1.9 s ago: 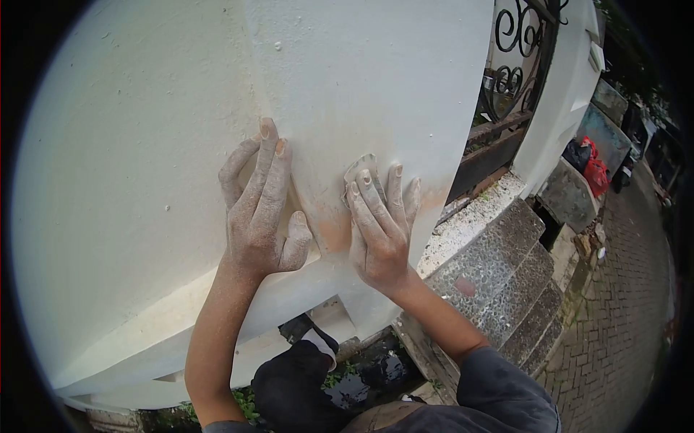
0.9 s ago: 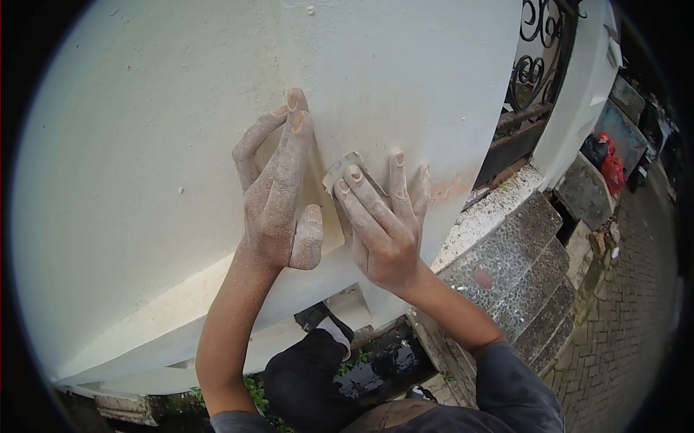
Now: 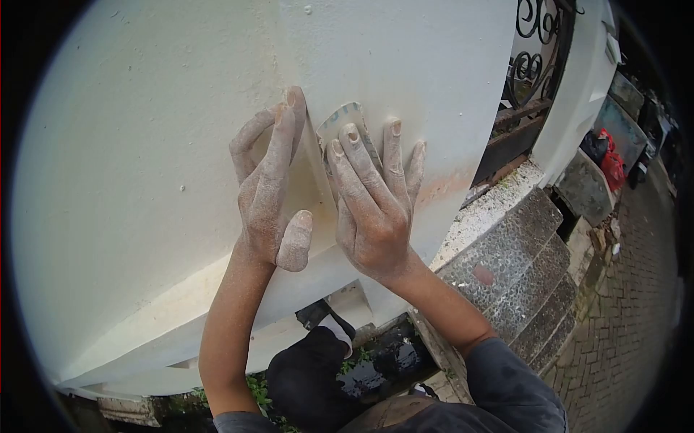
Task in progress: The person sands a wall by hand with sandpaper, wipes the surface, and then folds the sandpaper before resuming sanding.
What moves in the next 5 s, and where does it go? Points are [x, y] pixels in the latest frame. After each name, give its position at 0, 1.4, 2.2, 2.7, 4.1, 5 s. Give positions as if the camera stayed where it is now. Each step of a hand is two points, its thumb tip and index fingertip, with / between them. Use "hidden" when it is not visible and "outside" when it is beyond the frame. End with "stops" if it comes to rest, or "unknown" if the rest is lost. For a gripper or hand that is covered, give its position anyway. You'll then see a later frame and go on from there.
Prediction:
dusty piece of sandpaper: [345, 134] [381, 189] [410, 179] [421, 118] [460, 302] [449, 304]
left hand: [324, 212]/[279, 110] [324, 214]/[276, 107] [326, 210]/[280, 111] [329, 198]/[310, 118] [460, 323]/[460, 306] [456, 313]/[454, 263]
right hand: [348, 193]/[326, 154] [384, 220]/[370, 192] [409, 206]/[403, 180] [416, 163]/[410, 126] [471, 315]/[469, 292] [467, 314]/[470, 285]

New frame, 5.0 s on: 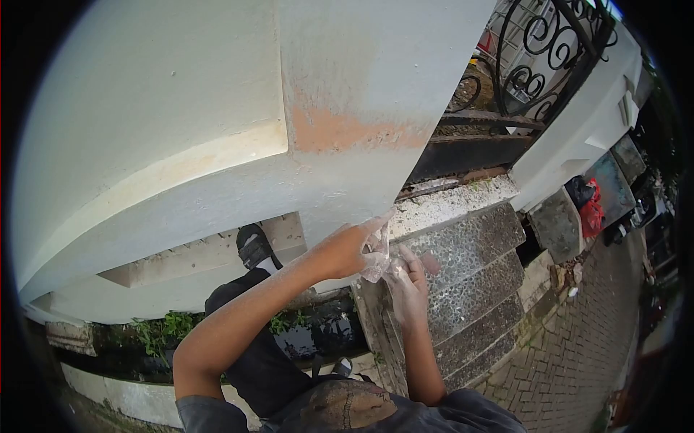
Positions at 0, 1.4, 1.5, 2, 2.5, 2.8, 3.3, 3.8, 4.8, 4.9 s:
dusty piece of sandpaper: [377, 253] [372, 262] [366, 258] [367, 255] [368, 250] [370, 275] [375, 327] [378, 320] [371, 309] [374, 311]
left hand: [380, 259]/[389, 210] [362, 265]/[372, 234] [366, 265]/[373, 237] [365, 252]/[366, 248] [366, 254]/[365, 249] [364, 281]/[369, 260] [349, 92]/[355, 31] [363, 136]/[391, 85] [323, 202]/[353, 180] [320, 205]/[351, 185]
right hand: [393, 271]/[405, 246] [389, 284]/[419, 254] [388, 292]/[412, 244] [389, 280]/[406, 250] [369, 287]/[404, 249] [377, 283]/[377, 269] [378, 329]/[378, 325] [383, 321]/[385, 318] [375, 310]/[378, 306] [376, 311]/[378, 307]

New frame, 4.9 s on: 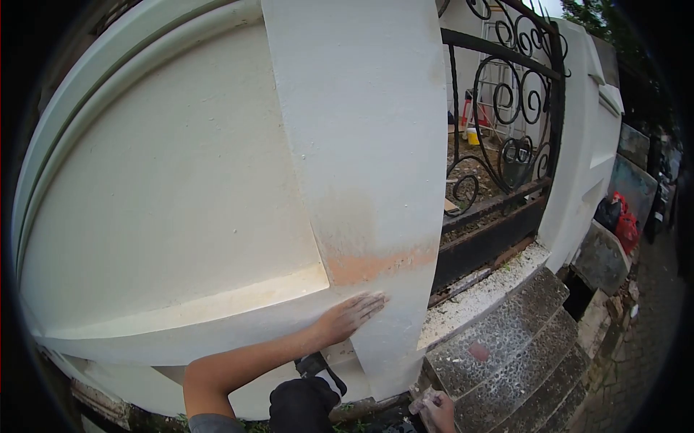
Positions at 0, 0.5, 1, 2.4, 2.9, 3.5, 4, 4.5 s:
dusty piece of sandpaper: [422, 402] [417, 398] [419, 398] [421, 394] [419, 394] [425, 400] [425, 355] [417, 334]
left hand: [361, 322]/[382, 303] [366, 305]/[385, 281] [377, 278]/[387, 241] [368, 321]/[378, 308] [393, 282]/[405, 246] [426, 277]/[437, 255] [402, 333]/[404, 324] [398, 327]/[401, 325]
right hand: [424, 402]/[425, 398] [420, 398]/[423, 395] [423, 397]/[425, 394] [424, 394]/[426, 390] [421, 394]/[423, 391] [427, 399]/[429, 393] [434, 359]/[435, 351] [423, 346]/[427, 337]

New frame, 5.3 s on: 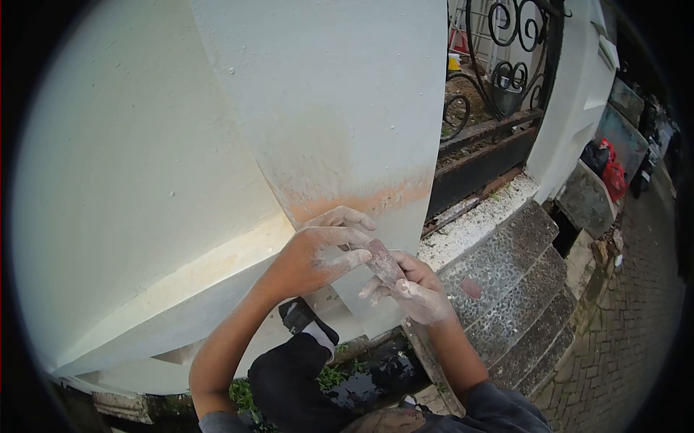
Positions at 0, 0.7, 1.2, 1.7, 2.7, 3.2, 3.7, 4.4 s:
dusty piece of sandpaper: [385, 266] [379, 144] [363, 104] [357, 192] [342, 106] [353, 132] [354, 206] [331, 118]
left hand: [367, 257]/[371, 246] [262, 142]/[288, 99] [279, 150]/[299, 112] [295, 175]/[314, 137] [286, 170]/[278, 110] [288, 169]/[291, 117] [291, 167]/[285, 112] [295, 172]/[276, 115]
right hand: [397, 284]/[373, 253] [384, 181]/[377, 148] [354, 144]/[351, 116] [355, 208]/[350, 190] [343, 147]/[335, 125] [348, 160]/[343, 138] [351, 213]/[345, 195] [330, 151]/[321, 125]

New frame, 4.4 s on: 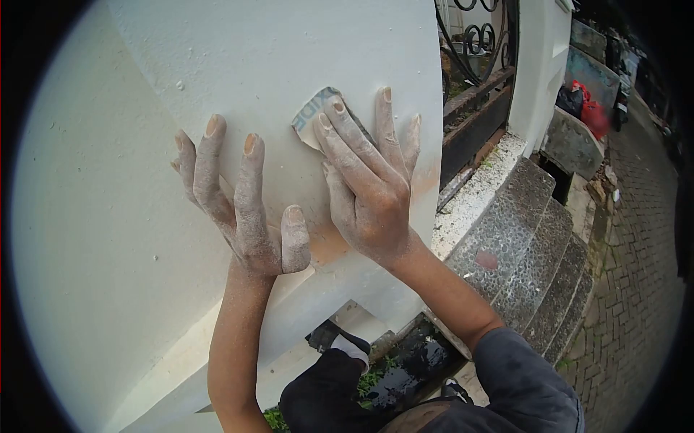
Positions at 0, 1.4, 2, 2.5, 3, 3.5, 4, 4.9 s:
dusty piece of sandpaper: [323, 121] [348, 216] [328, 114] [358, 209] [365, 220] [350, 138] [414, 208] [290, 158]
left hand: [297, 202]/[255, 134] [262, 205]/[284, 139] [264, 205]/[283, 143] [264, 205]/[285, 145] [264, 201]/[285, 144] [267, 191]/[277, 138] [255, 204]/[271, 142] [238, 213]/[218, 148]
right hand: [330, 163]/[313, 133] [352, 230]/[339, 212] [332, 157]/[318, 129] [358, 228]/[349, 212] [362, 228]/[354, 212] [353, 166]/[339, 140] [433, 233]/[428, 225] [272, 197]/[258, 167]

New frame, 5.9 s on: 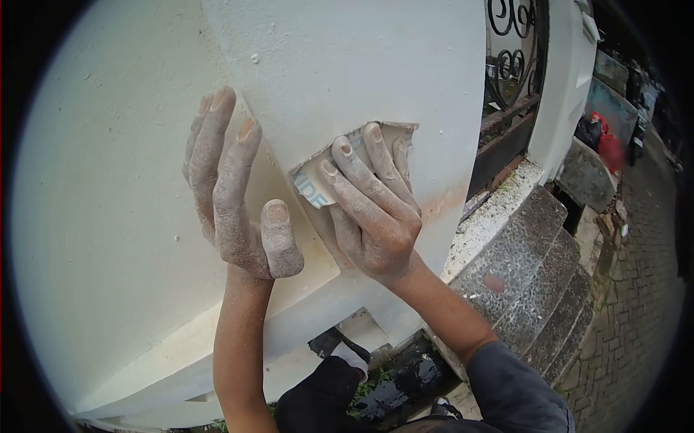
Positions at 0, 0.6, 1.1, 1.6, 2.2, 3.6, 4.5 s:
dusty piece of sandpaper: [352, 162] [366, 236] [352, 129] [359, 135] [361, 242] [364, 198] [371, 216]
left hand: [279, 193]/[255, 113] [276, 194]/[259, 113] [280, 190]/[269, 112] [277, 193]/[266, 115] [273, 199]/[271, 119] [287, 189]/[297, 139] [286, 186]/[297, 143]
right hand: [327, 202]/[322, 176] [348, 258]/[343, 246] [335, 173]/[330, 143] [338, 184]/[332, 157] [349, 261]/[343, 248] [355, 226]/[351, 212] [365, 244]/[355, 234]

